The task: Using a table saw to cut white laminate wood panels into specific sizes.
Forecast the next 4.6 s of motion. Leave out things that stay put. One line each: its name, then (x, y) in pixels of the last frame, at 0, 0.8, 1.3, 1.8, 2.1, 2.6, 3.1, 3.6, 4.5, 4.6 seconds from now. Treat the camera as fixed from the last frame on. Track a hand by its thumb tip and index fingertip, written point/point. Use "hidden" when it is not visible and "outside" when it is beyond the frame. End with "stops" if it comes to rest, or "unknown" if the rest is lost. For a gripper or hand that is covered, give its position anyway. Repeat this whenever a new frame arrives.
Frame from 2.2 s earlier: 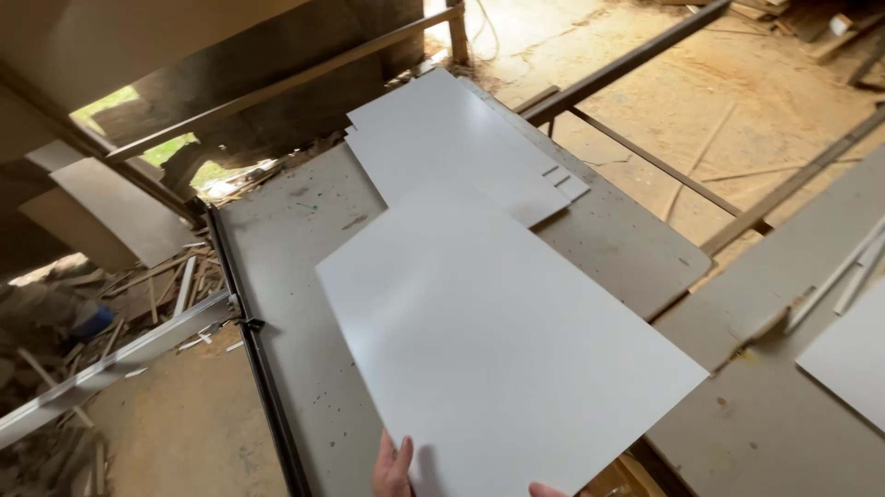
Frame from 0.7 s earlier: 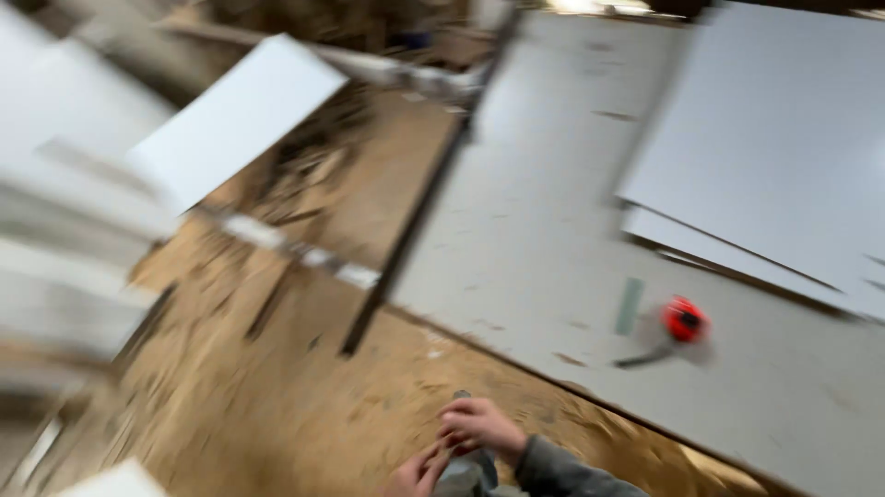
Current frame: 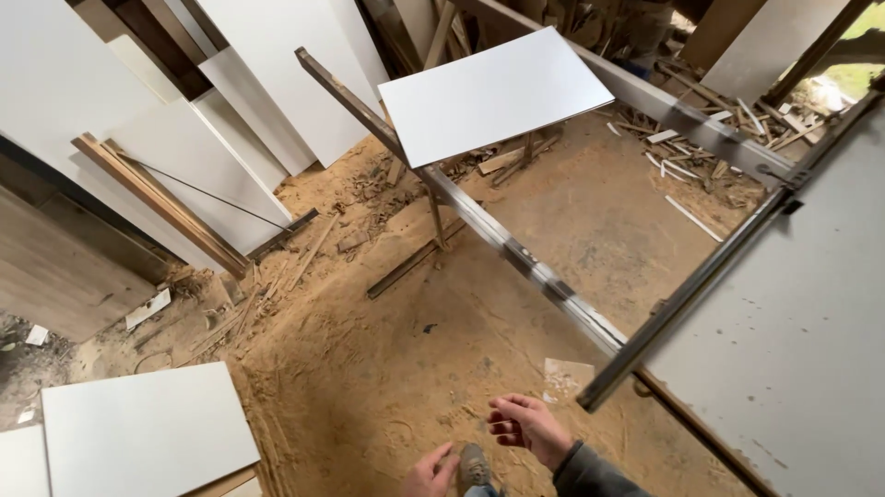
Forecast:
white laminate panel: (494, 95) (494, 95) (494, 95) (484, 95) (483, 95) (494, 112) (542, 156) (681, 327) (745, 418) (765, 427)
left hand: (458, 458)/(449, 442) (394, 230)/(391, 229) (388, 97)/(386, 100) (394, 74)/(390, 62) (399, 71)/(393, 65) (406, 74)/(394, 88) (475, 70)/(469, 99) (610, 226)/(601, 241) (704, 301)/(693, 308) (726, 278)/(724, 281)
right hand: (504, 400)/(495, 404) (426, 189)/(421, 195) (445, 134)/(441, 142) (432, 115)/(431, 123) (435, 115)/(434, 122) (481, 142)/(468, 153) (548, 206)/(535, 226) (572, 399)/(562, 405) (680, 482)/outside (677, 465)/(680, 479)

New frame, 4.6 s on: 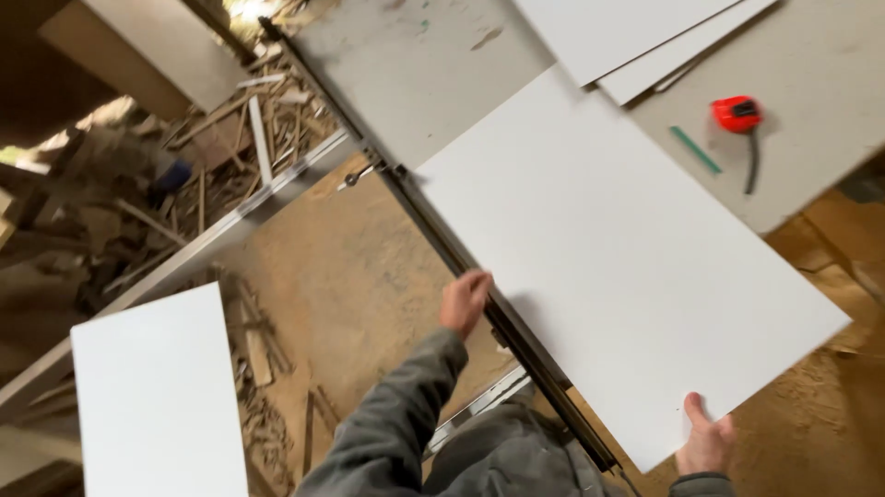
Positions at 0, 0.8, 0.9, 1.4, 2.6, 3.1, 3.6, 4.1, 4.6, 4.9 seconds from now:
white laminate panel: (622, 255) (595, 234) (596, 235) (594, 228) (613, 171) (624, 175) (624, 172) (631, 173) (639, 179) (664, 175)
grey sliding saw table with fence: (505, 55) (505, 55) (505, 55) (505, 55) outside (665, 8) (662, 10) (670, 9) outside outside
left hand: (486, 281)/(486, 277) (399, 163)/(396, 157) (413, 173)/(394, 148) (479, 300)/(508, 246) (559, 232)/(578, 192) (571, 231)/(587, 192) (568, 229)/(583, 193) (574, 230)/(587, 195) (583, 225)/(593, 195) (578, 206)/(585, 176)
right hand: (690, 395)/(697, 386) (662, 383)/(664, 379) (659, 381)/(660, 375) (614, 435)/(611, 438) (669, 337)/(664, 342) (683, 336)/(675, 340) (680, 334)/(673, 340) (693, 337)/(684, 341) (681, 345)/(674, 345) (685, 288)/(695, 286)

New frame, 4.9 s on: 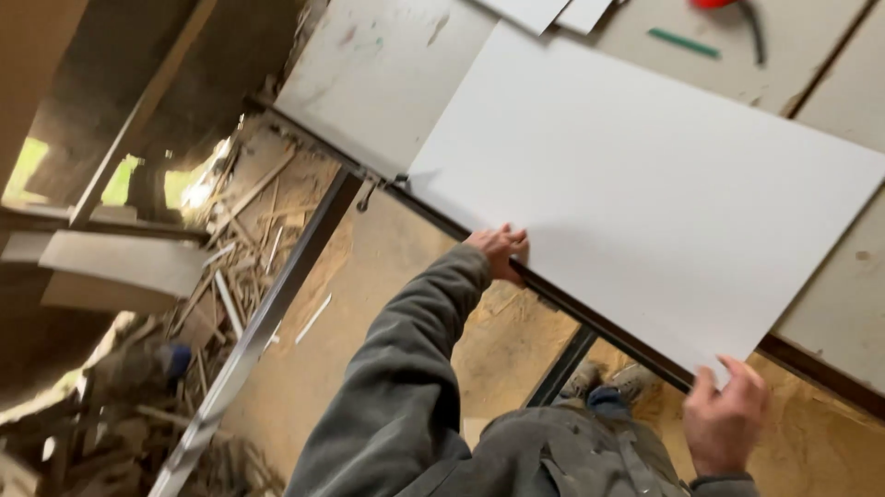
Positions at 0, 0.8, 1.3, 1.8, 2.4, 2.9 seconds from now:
white laminate panel: (636, 193) (639, 128) (678, 95) (723, 28) outside outside
grey sliding saw table with fence: (429, 48) outside outside (526, 20) outside outside
left hand: (524, 288)/(527, 240) (561, 262)/(566, 205) (596, 236)/(599, 184) (632, 170)/(632, 126) (659, 123)/(659, 77) (640, 155)/(637, 116)
right hand: (699, 369)/(715, 360) (673, 320)/(700, 275) (720, 297)/(742, 247) (751, 233)/(789, 177) (783, 179)/(832, 116) (767, 220)/(802, 164)

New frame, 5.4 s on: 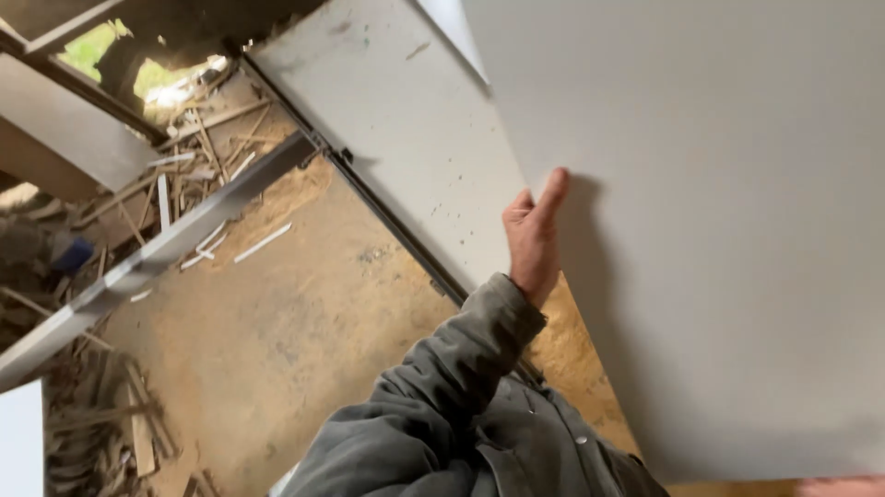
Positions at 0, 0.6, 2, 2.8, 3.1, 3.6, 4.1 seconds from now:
white laminate panel: (705, 235) (571, 262) (528, 200) (523, 204) (519, 215) (524, 207) (544, 186)
grey sliding saw table with fence: (415, 104) (415, 104) (415, 104) (509, 87) (528, 119) (542, 85) (584, 61)
left hand: (562, 183)/(553, 212) (466, 263)/(470, 274) (417, 267)/(446, 216) (433, 281)/(454, 234) (437, 288)/(457, 242) (451, 270)/(466, 229) (472, 252)/(487, 213)

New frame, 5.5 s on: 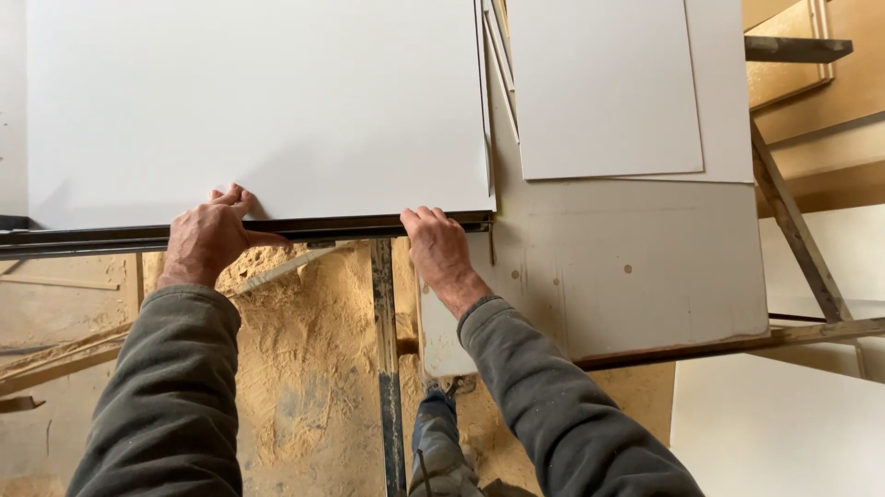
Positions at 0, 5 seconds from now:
white laminate panel: (256, 90) outside
grey sliding saw table with fence: (12, 110) outside

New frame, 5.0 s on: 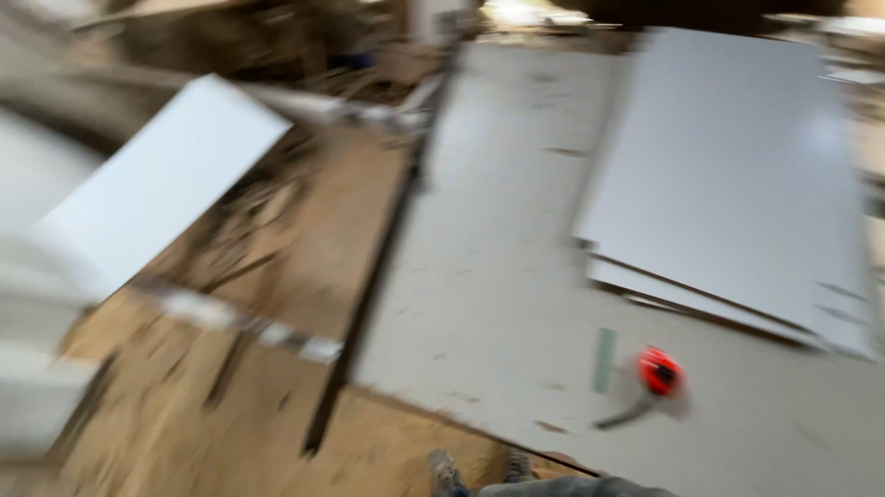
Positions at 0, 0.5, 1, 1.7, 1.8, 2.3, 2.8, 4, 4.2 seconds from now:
white laminate panel: (159, 186) (159, 186) (159, 186) (159, 186) (159, 186) (158, 162) (150, 182) (171, 230) (149, 281)

